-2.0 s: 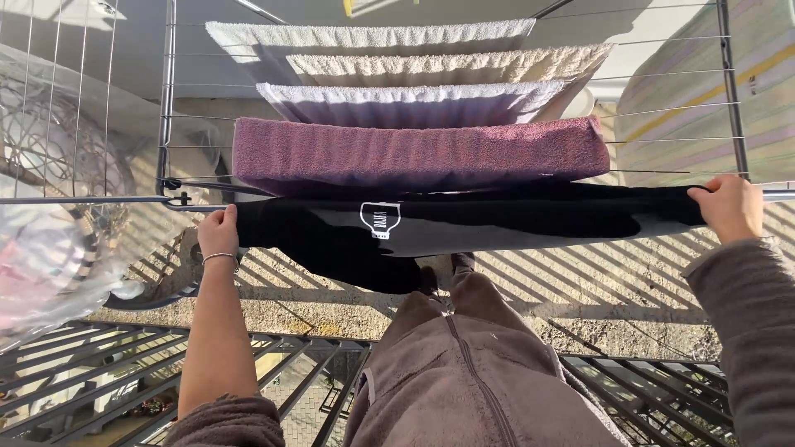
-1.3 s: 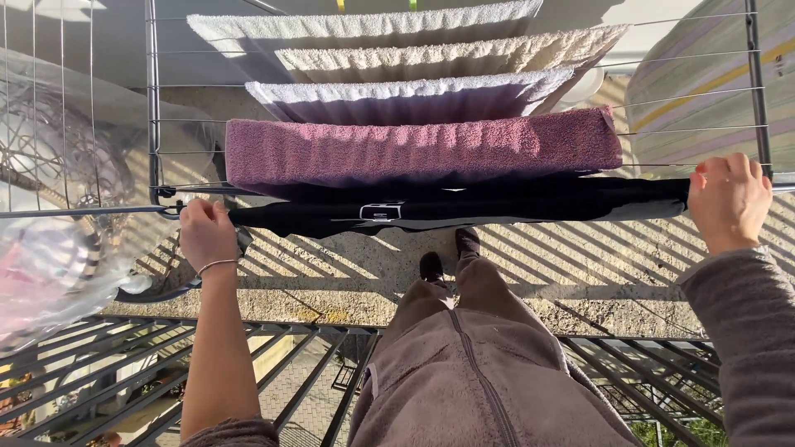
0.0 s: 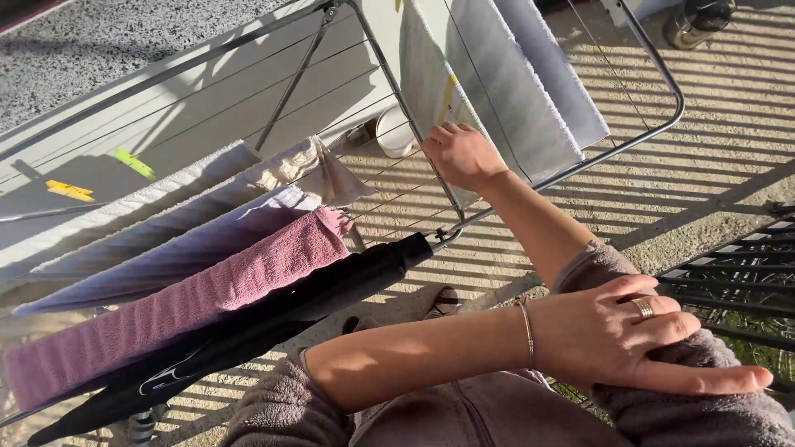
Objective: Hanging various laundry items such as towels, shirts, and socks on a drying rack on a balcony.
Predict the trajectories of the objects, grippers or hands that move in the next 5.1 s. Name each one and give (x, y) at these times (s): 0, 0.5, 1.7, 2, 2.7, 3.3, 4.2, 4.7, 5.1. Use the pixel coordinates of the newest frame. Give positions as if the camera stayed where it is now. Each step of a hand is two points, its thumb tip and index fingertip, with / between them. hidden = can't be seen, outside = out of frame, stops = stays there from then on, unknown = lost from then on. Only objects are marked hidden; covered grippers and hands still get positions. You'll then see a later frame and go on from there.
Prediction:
left hand: (654, 334)/(728, 371) outside outside outside outside outside outside outside outside
right hand: (439, 146)/(438, 149) (711, 64)/(701, 71) outside outside outside outside outside outside outside

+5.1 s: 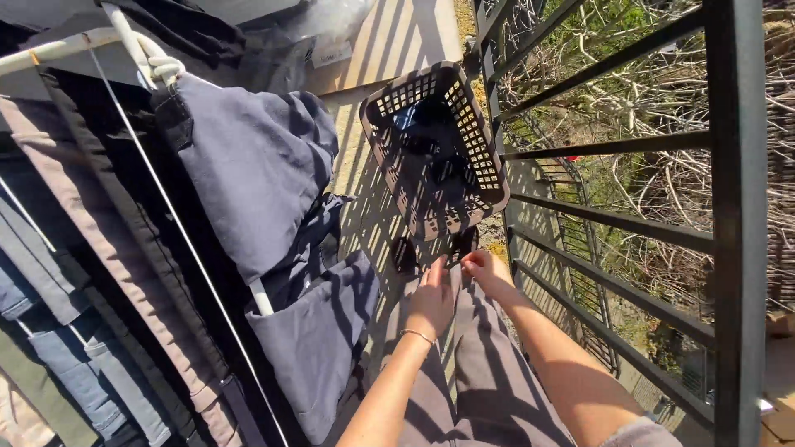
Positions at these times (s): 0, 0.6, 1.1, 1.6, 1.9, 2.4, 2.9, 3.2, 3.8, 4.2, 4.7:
black sock with small white logo: (447, 170) (447, 170) (442, 170) (429, 162) (404, 174) (323, 236) (345, 172) (312, 170) outside outside outside
left hand: (449, 291)/(445, 256) (448, 224)/(446, 210) (450, 247)/(449, 237) (423, 198)/(414, 187) (399, 185)/(394, 191) (273, 226)/(274, 228) (199, 249)/(213, 254) (308, 194)/(303, 169) outside outside outside
right hand: (466, 265)/(462, 263) (451, 172)/(452, 172) (442, 175)/(447, 178) (443, 165)/(452, 165) (427, 174)/(433, 161) (386, 181)/(381, 188) (389, 100)/(375, 97) (333, 94)/(310, 86) outside outside outside

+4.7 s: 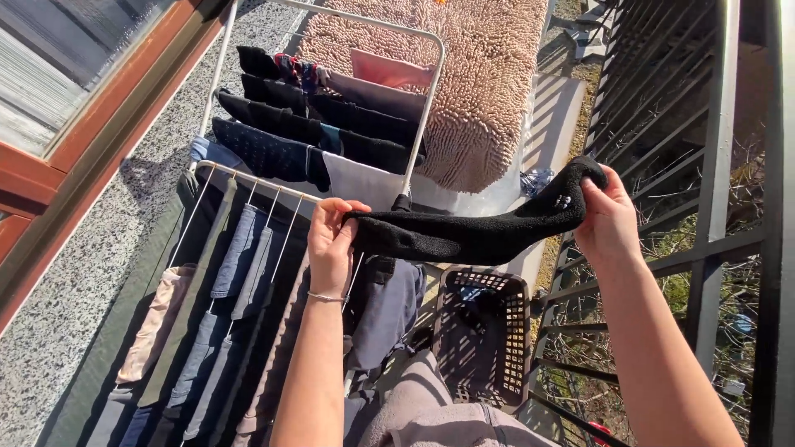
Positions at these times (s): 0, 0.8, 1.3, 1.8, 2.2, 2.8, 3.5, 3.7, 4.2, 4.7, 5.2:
black sock with small white logo: (478, 236) (427, 58) (424, 15) (423, 46) stops
black ribbed sock: (465, 340) (465, 340) (465, 340) (465, 340) (465, 340) (465, 340) (465, 340) (465, 340) (465, 340) (487, 336) (533, 317)
left hand: (355, 217)/(345, 214) (322, 82)/(340, 78) (399, 61)/(397, 66) (424, 69)/(425, 81) (462, 54)/(446, 21) (559, 261)/(558, 224) (493, 355)/(493, 332) (481, 359)/(481, 341) (482, 357)/(482, 348) (466, 349)/(464, 342) (512, 296)/(511, 289)
right hand: (586, 180)/(590, 167) (520, 40)/(514, 29) outside (440, 39)/(448, 65) (466, 123)/(461, 105) (562, 263)/(565, 238) (508, 355)/(505, 352) (495, 349)/(494, 347) (478, 326)/(485, 320) (495, 314)/(501, 315) (575, 275)/(572, 273)

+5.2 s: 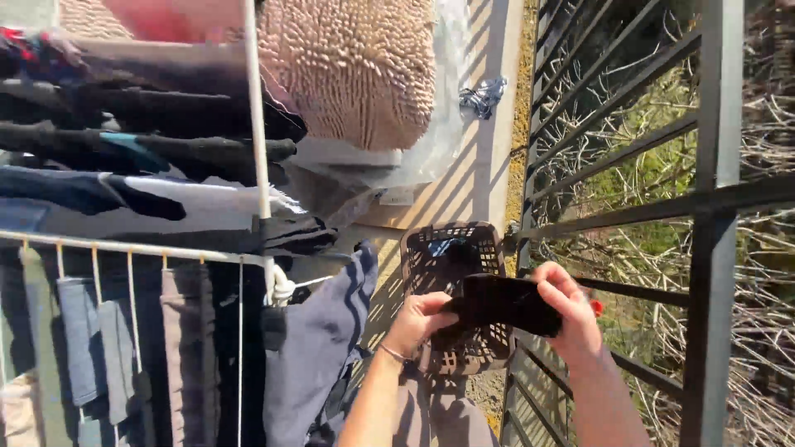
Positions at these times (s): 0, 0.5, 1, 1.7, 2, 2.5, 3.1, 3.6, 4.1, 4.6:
black ribbed sock: (499, 305) (484, 329) (381, 249) outside outside outside stops
left hand: (462, 315)/(459, 306) (303, 339)/(310, 350) (280, 289)/(294, 292) outside outside/(220, 4) outside (490, 235)/(512, 190) (488, 310)/(496, 273) (457, 331)/(460, 313) (454, 323)/(454, 310)
right hand: (536, 288)/(531, 281) (676, 225)/(677, 241) (434, 176)/(439, 151) outside outside outside (553, 212)/(518, 205) (524, 288)/(507, 274) (481, 300)/(479, 287) (459, 263)/(462, 251)

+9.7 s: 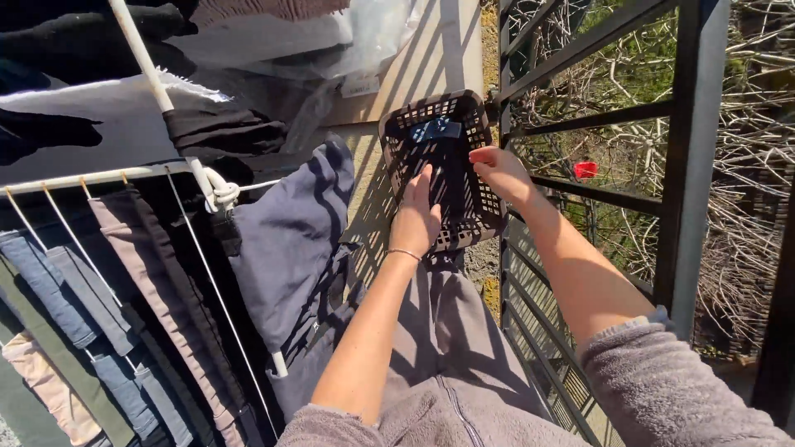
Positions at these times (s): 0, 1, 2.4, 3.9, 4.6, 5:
light blue sock: (435, 129) (435, 129) (433, 184) outside outside outside
left hand: (436, 210)/(429, 166) (449, 204)/(451, 195) (311, 232)/(306, 227) outside outside outside
right hand: (476, 167)/(470, 157) (455, 138)/(456, 131) (557, 146)/(548, 159) outside outside outside

